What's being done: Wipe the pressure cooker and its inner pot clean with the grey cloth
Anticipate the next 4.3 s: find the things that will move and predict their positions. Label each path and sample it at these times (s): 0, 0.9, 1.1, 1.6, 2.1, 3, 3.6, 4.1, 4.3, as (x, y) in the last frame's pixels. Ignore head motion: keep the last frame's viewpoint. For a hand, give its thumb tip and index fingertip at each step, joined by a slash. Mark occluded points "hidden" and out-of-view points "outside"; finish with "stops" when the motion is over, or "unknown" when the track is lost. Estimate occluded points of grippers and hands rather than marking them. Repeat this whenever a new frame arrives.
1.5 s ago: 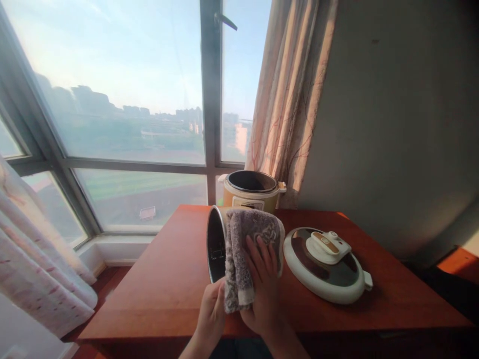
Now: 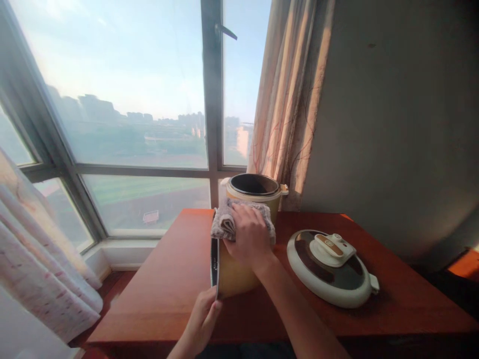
gold inner pot with dark interior: (237, 258) (230, 252) (229, 263) (227, 254) (229, 256) (233, 262) (232, 263) (231, 257) (230, 245)
grey cloth: (241, 223) (245, 274) (239, 245) (229, 220) (237, 266) (232, 213) (234, 216) (240, 255) (239, 285)
left hand: (221, 301)/(227, 300) (217, 268)/(229, 284) (214, 259)/(233, 259) (207, 294)/(211, 292) unknown
right hand: (225, 234)/(227, 210) (235, 310)/(228, 270) (228, 274)/(221, 235) (211, 232)/(215, 208) (223, 306)/(217, 265) (218, 218)/(219, 217) (218, 225)/(218, 214) (231, 294)/(225, 249) (230, 332)/(223, 289)

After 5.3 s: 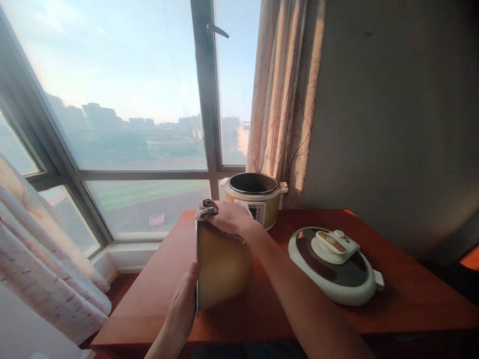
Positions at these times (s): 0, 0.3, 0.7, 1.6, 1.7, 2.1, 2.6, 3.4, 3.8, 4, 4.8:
gold inner pot with dark interior: (223, 262) (224, 257) (225, 258) (227, 248) (227, 241) (226, 249) (225, 258) (224, 253) (226, 248) (227, 256) (226, 257)
grey cloth: (213, 212) (217, 210) (216, 210) (232, 274) (234, 285) (228, 241) (214, 211) (229, 250) (237, 269) (233, 245) (226, 218)
left hand: (194, 262)/(211, 277) (196, 293)/(202, 301) (196, 298)/(205, 304) (204, 280)/(210, 282) (204, 271)/(213, 277) unknown
right hand: (204, 214)/(208, 215) (207, 209)/(212, 210) (211, 212)/(214, 212) (222, 305)/(211, 269) (226, 314)/(214, 284) (211, 268)/(209, 229) (201, 214)/(205, 216) (218, 288)/(210, 248) (225, 311)/(216, 268) (221, 275)/(212, 235) (211, 229)/(214, 206)

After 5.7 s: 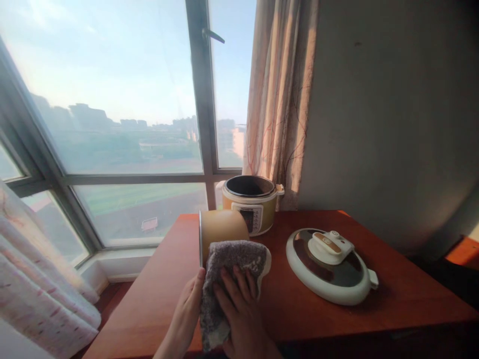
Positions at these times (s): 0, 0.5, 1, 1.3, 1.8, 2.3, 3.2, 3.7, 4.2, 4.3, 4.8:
gold inner pot with dark interior: (224, 244) (224, 265) (226, 264) (226, 265) (221, 251) (221, 250) (221, 254) (220, 243) (227, 256) (227, 262) (226, 253)
grey cloth: (231, 284) (222, 221) (216, 216) (220, 219) (235, 263) (230, 250) (227, 229) (235, 273) (234, 241) (233, 227) (219, 215)
left hand: (204, 270)/(215, 278) (200, 283)/(203, 307) (205, 317)/(211, 304) (204, 314)/(209, 306) (212, 279)/(221, 283) (206, 244)/(217, 242) (207, 291)/(215, 289) (207, 266)/(218, 269) (212, 255)/(224, 252) (214, 254)/(224, 251) (209, 284)/(211, 294)
right hand: (224, 329)/(212, 287) (212, 232)/(206, 222) (205, 217)/(212, 220) (209, 228)/(209, 219) (223, 305)/(219, 260) (218, 284)/(213, 242) (210, 258)/(211, 223) (230, 308)/(223, 275) (222, 267)/(216, 231) (218, 244)/(215, 219) (209, 210)/(212, 210)

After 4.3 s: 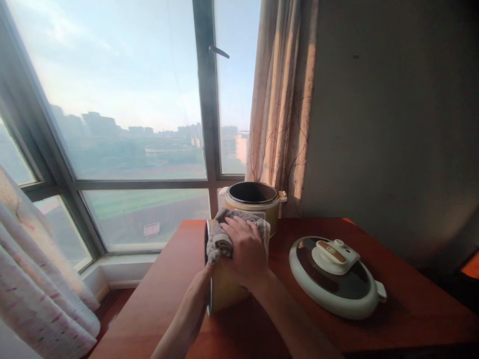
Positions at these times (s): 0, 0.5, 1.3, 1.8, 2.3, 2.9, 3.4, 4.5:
gold inner pot with dark interior: (230, 268) (229, 259) (231, 268) (229, 263) (223, 255) (222, 261) (223, 256) (205, 260)
grey cloth: (236, 233) (222, 221) (228, 222) (239, 257) (242, 259) (225, 227) (233, 254) (241, 289)
left hand: (216, 260)/(226, 257) (211, 291)/(213, 302) (210, 284)/(212, 301) (212, 266)/(222, 275) (216, 266)/(226, 270) (227, 305)/(230, 299) (216, 292)/(223, 291) (179, 272)/(181, 254)
right hand: (220, 249)/(218, 225) (212, 216)/(215, 216) (217, 229)/(214, 221) (229, 296)/(223, 255) (230, 290)/(227, 251) (214, 223)/(213, 223) (224, 288)/(218, 249) (231, 313)/(247, 279)

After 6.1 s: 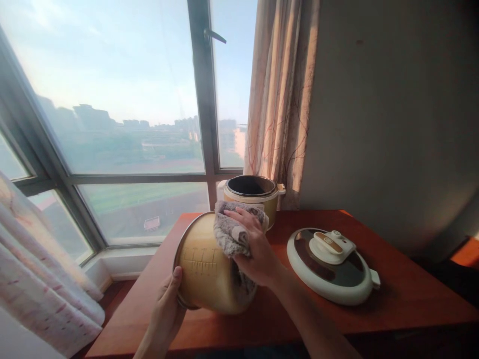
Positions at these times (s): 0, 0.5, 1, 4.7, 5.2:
gold inner pot with dark interior: (215, 263) (210, 259) (212, 260) (176, 239) (214, 249)
grey cloth: (238, 228) (261, 253) (253, 269) (245, 297) (250, 300)
left hand: (185, 269)/(191, 264) (180, 267)/(182, 256) (190, 271)/(199, 270) (156, 251)/(167, 273) (210, 264)/(209, 281)
right hand: (231, 250)/(222, 217) (259, 240)/(251, 238) (240, 301)/(257, 260) (263, 264)/(254, 271) (272, 271)/(267, 257)

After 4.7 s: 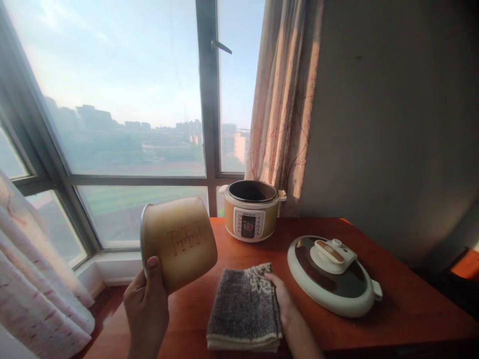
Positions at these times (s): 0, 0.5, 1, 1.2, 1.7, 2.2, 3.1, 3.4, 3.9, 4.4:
gold inner pot with dark interior: (178, 243) (215, 255) (246, 280) (248, 282) (248, 283) (248, 250) (256, 173) (255, 181) (251, 189) (251, 195)
left hand: (157, 256)/(167, 278) (212, 270)/(210, 288) (267, 330)/(253, 332) (276, 343)/(274, 318) (207, 262)/(202, 273) (211, 240)/(202, 256) (231, 168)/(229, 173) (230, 175)/(228, 179) (227, 189)/(228, 190) (228, 192)/(227, 192)
right hand: (264, 271)/(255, 279) (273, 279)/(267, 264) (282, 252)/(279, 248) (290, 247)/(284, 243) (288, 259)/(285, 247) (292, 240)/(288, 222) (283, 172)/(283, 164) (278, 178)/(279, 177) (273, 191)/(275, 189) (274, 195)/(274, 193)

